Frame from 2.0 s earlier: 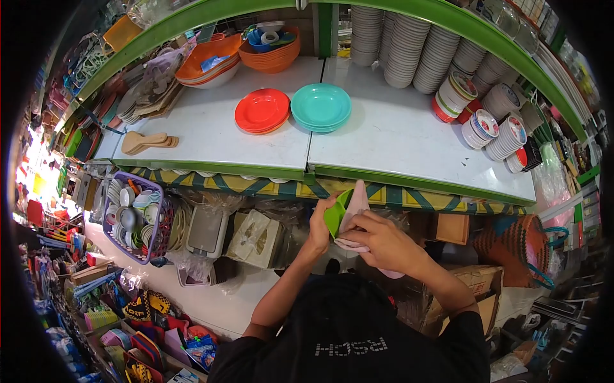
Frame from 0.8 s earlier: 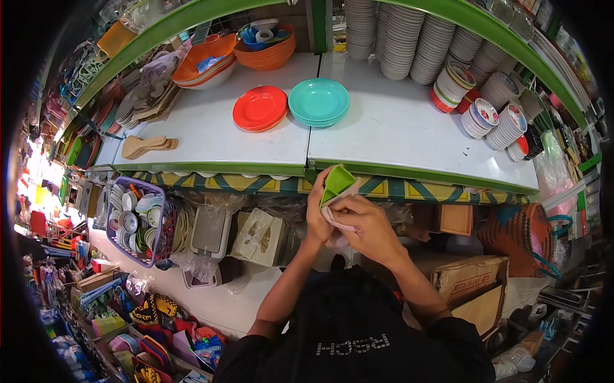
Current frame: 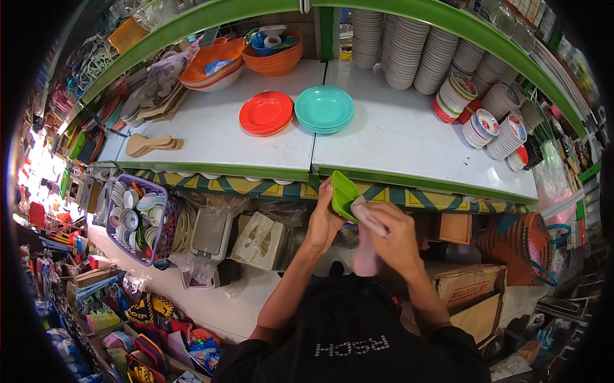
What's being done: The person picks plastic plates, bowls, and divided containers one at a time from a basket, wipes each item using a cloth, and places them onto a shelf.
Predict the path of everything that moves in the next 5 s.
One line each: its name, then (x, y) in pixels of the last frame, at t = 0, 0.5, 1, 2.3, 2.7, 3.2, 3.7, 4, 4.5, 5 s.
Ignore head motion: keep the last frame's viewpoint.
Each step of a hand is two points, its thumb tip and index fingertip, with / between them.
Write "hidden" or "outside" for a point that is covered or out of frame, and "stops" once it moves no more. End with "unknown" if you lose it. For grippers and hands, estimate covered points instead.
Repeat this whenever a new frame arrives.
green divided plastic dish: (344, 196) (334, 202) (269, 207) (221, 213) (225, 220) (222, 217) (215, 206) (214, 207) (224, 226) (227, 229)
pink cloth: (366, 237) (352, 247) (285, 170) (235, 202) (249, 232) (240, 222) (231, 229) (239, 248) (227, 209) (222, 218)
left hand: (327, 185)/(338, 174) (324, 195)/(324, 181) (259, 197)/(267, 184) (215, 201)/(223, 192) (217, 207)/(223, 202) (207, 207)/(216, 200) (198, 208)/(208, 201) (195, 210)/(203, 197) (214, 220)/(228, 210) (212, 216)/(226, 211)
right hand: (370, 222)/(365, 208) (356, 213)/(353, 210) (278, 208)/(271, 184) (247, 226)/(233, 212) (245, 207)/(250, 200) (244, 234)/(241, 216) (233, 241)/(229, 226) (252, 235)/(255, 234) (218, 231)/(208, 210) (225, 256)/(211, 241)

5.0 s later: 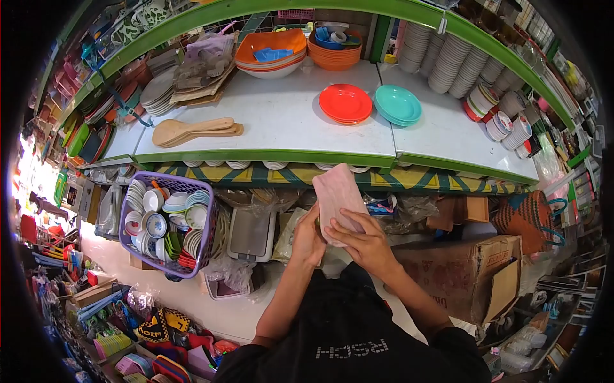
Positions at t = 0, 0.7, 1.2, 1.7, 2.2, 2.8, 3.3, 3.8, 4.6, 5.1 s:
green divided plastic dish: (336, 214) (335, 218) (332, 218) (330, 220) (331, 221) (332, 239) (340, 209) (337, 217) (369, 211) (427, 163)
pink cloth: (340, 201) (361, 207) (348, 218) (349, 240) (346, 229) (346, 222) (367, 217) (356, 232) (436, 203) (472, 153)
left hand: (316, 203)/(329, 197) (333, 215)/(334, 201) (337, 218)/(337, 207) (333, 220)/(338, 207) (332, 227)/(337, 202) (336, 236)/(342, 223) (332, 226)/(345, 218) (325, 232)/(337, 222) (358, 228)/(363, 220) (423, 181)/(433, 173)
right hand: (341, 243)/(330, 228) (362, 215)/(362, 205) (349, 207)/(346, 195) (348, 208)/(343, 196) (348, 215)/(337, 193) (352, 229)/(331, 222) (374, 215)/(367, 201) (369, 242)/(354, 230) (461, 185)/(453, 183) (494, 127)/(485, 128)

